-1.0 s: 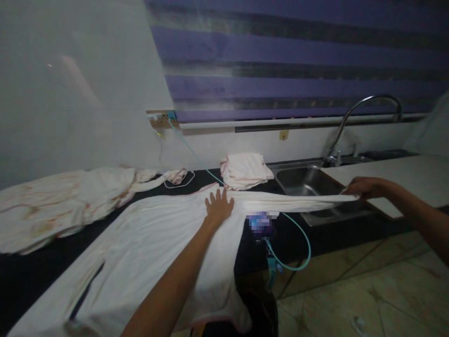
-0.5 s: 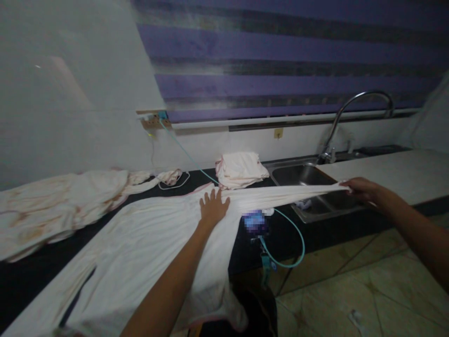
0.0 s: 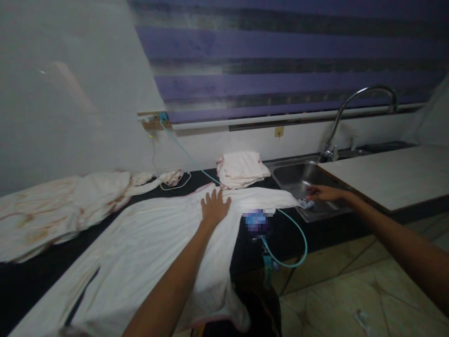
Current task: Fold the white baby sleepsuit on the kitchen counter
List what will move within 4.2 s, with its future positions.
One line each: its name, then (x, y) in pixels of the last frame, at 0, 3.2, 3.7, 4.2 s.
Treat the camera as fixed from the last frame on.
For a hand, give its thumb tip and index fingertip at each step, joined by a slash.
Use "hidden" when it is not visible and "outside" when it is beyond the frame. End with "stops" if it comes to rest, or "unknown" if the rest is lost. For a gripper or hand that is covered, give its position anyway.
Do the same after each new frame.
white baby sleepsuit with pink trim: (179, 245) (183, 252) (179, 257) (172, 267)
left hand: (229, 198)/(220, 190) (231, 195)/(225, 187) (253, 162)/(242, 158) (191, 158)/(205, 153)
right hand: (307, 199)/(306, 193) (336, 155)/(341, 161) (226, 108)/(226, 114) (199, 211)/(195, 209)

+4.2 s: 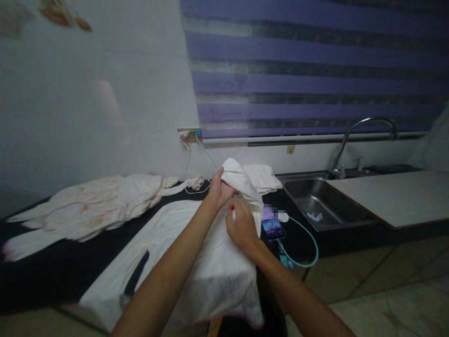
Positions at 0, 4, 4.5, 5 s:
left hand: (226, 168)/(235, 164) (100, 240)/(102, 231) unknown
right hand: (232, 209)/(228, 208) (205, 228)/(207, 216) stops

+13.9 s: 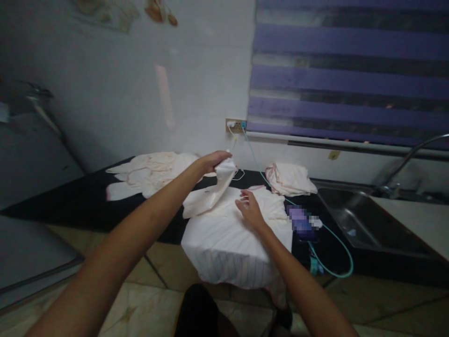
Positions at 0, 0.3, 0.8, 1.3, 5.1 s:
white baby sleepsuit with pink trim: (235, 234) (237, 228) (241, 226) (235, 228) (233, 240)
left hand: (236, 158)/(231, 161) (261, 176)/(252, 182) (259, 197)/(259, 192) (251, 219)/(253, 206) unknown
right hand: (238, 201)/(241, 193) (241, 192)/(247, 188) (270, 200)/(273, 189) (250, 211)/(252, 202) (300, 314)/(298, 284)

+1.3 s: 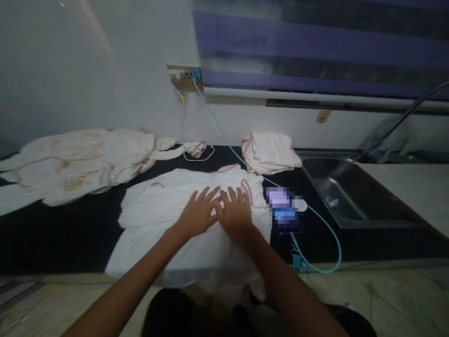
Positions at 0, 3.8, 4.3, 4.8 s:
white baby sleepsuit with pink trim: (196, 229) (187, 254) (173, 250) (193, 216)
right hand: (216, 204)/(221, 191) outside/(277, 295) (274, 229)/(263, 217) unknown

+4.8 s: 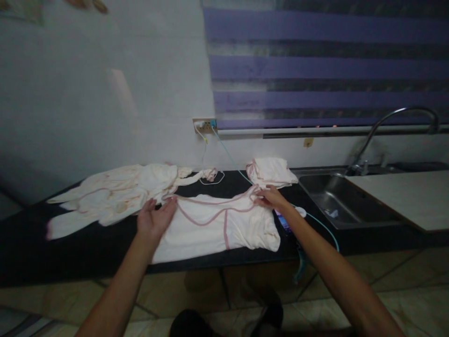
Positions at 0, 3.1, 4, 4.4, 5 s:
white baby sleepsuit with pink trim: (214, 227) (234, 223) (236, 224) (240, 228) (239, 227)
left hand: (159, 201)/(159, 200) (235, 209)/(239, 206) (253, 217)/(259, 206) (256, 209)/(259, 203) (250, 209)/(252, 199)

